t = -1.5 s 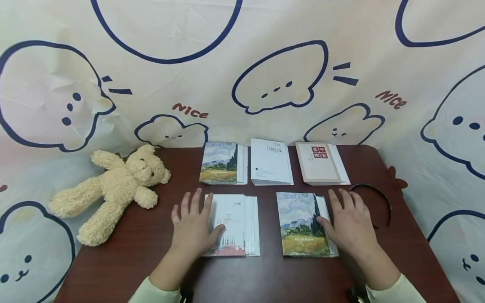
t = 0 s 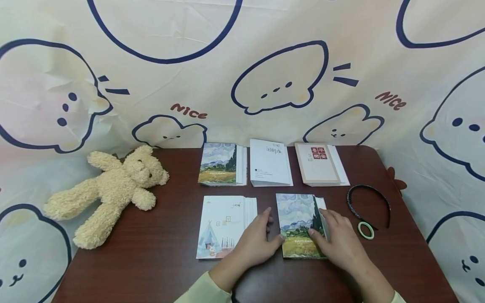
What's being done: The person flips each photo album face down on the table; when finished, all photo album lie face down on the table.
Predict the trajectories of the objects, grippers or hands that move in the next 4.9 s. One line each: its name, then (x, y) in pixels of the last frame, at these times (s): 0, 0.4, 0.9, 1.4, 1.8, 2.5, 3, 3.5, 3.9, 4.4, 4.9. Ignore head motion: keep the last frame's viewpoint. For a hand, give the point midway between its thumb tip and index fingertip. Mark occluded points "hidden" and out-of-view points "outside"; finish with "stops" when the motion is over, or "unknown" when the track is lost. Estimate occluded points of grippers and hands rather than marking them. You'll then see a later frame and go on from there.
photo album with landscape painting cover and green spine: (302, 226) (302, 226) (302, 225) (301, 225) (301, 223) (300, 221) (296, 218) (291, 217) (287, 216) stops
left hand: (272, 221) (277, 225) (282, 225) (278, 225) (277, 223) (276, 218) (276, 216) stops
right hand: (310, 220) (308, 221) (305, 222) (304, 222) (304, 221) (300, 220) (296, 218) (293, 216) (289, 217) (284, 219) (285, 217)

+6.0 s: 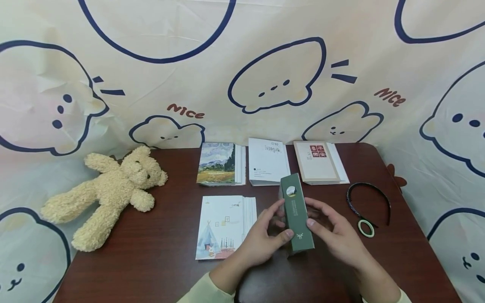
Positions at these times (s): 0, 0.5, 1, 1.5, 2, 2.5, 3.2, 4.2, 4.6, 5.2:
photo album with landscape painting cover and green spine: (296, 215) (303, 215) (306, 216) (309, 218) (309, 221) (307, 220) (303, 219) stops
left hand: (284, 215) (290, 223) (292, 230) (294, 233) (296, 236) (294, 233) (288, 230) (280, 224) (273, 220) (257, 214)
right hand: (301, 210) (309, 209) (316, 209) (325, 209) (328, 213) (325, 216) (321, 218) (313, 214) (304, 213) (284, 212)

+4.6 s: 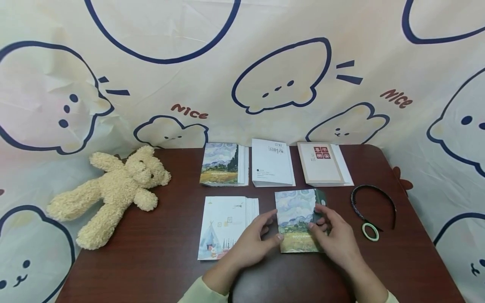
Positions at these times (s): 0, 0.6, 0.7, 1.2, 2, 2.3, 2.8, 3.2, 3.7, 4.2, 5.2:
left hand: (275, 222) (259, 215) (257, 214) (238, 214) (214, 213) (207, 213) (204, 218) (205, 219) (201, 216) stops
right hand: (307, 215) (286, 214) (282, 214) (266, 216) (243, 218) (239, 221) (239, 222) (239, 220) (236, 221) (233, 220) (231, 221)

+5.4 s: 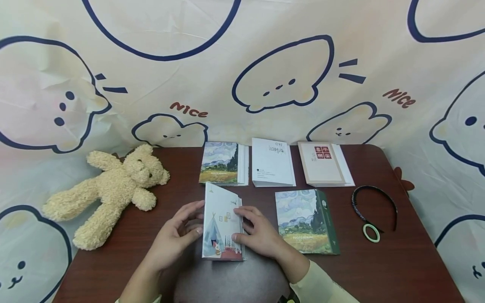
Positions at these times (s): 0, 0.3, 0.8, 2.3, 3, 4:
white photo album with tent illustration and blue spine: (223, 223) (221, 223) (216, 223) (224, 220) (236, 221) (247, 223)
left hand: (200, 216) (200, 216) (203, 214) (214, 217) (226, 218) (238, 225)
right hand: (229, 222) (226, 222) (219, 224) (223, 217) (234, 215) (252, 215)

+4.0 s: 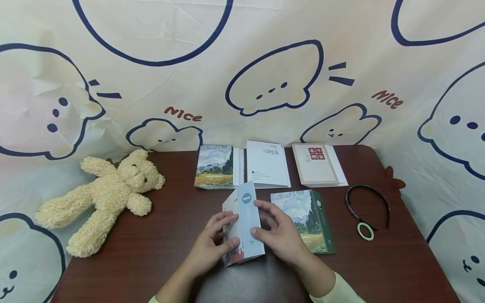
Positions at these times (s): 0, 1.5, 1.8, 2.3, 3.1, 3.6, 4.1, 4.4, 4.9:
white photo album with tent illustration and blue spine: (242, 225) (232, 229) (229, 230) (228, 230) stops
left hand: (234, 227) (224, 229) (221, 229) (220, 229) (211, 222) (202, 209) (194, 195) (193, 188) (194, 182)
right hand: (247, 216) (248, 224) (246, 227) (245, 227) (244, 220) (236, 201) (225, 193) (221, 187) (219, 183)

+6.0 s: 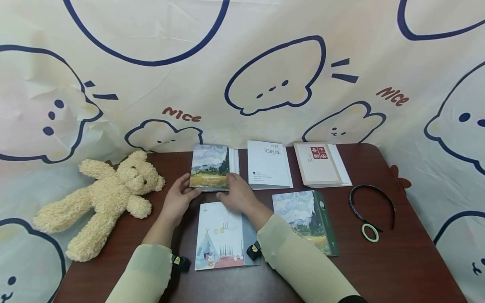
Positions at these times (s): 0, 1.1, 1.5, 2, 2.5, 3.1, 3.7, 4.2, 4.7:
photo album with landscape painting cover and green spine: (213, 168) (207, 165) (205, 165) (202, 163) (202, 161) (202, 161) (204, 161) (208, 161) (214, 161)
left hand: (189, 180) (186, 172) (187, 171) (187, 170) (192, 169) (191, 168) (190, 169) (198, 174) (202, 176)
right hand: (218, 183) (211, 180) (208, 180) (204, 182) (201, 182) (198, 175) (199, 169) (206, 167) (212, 168)

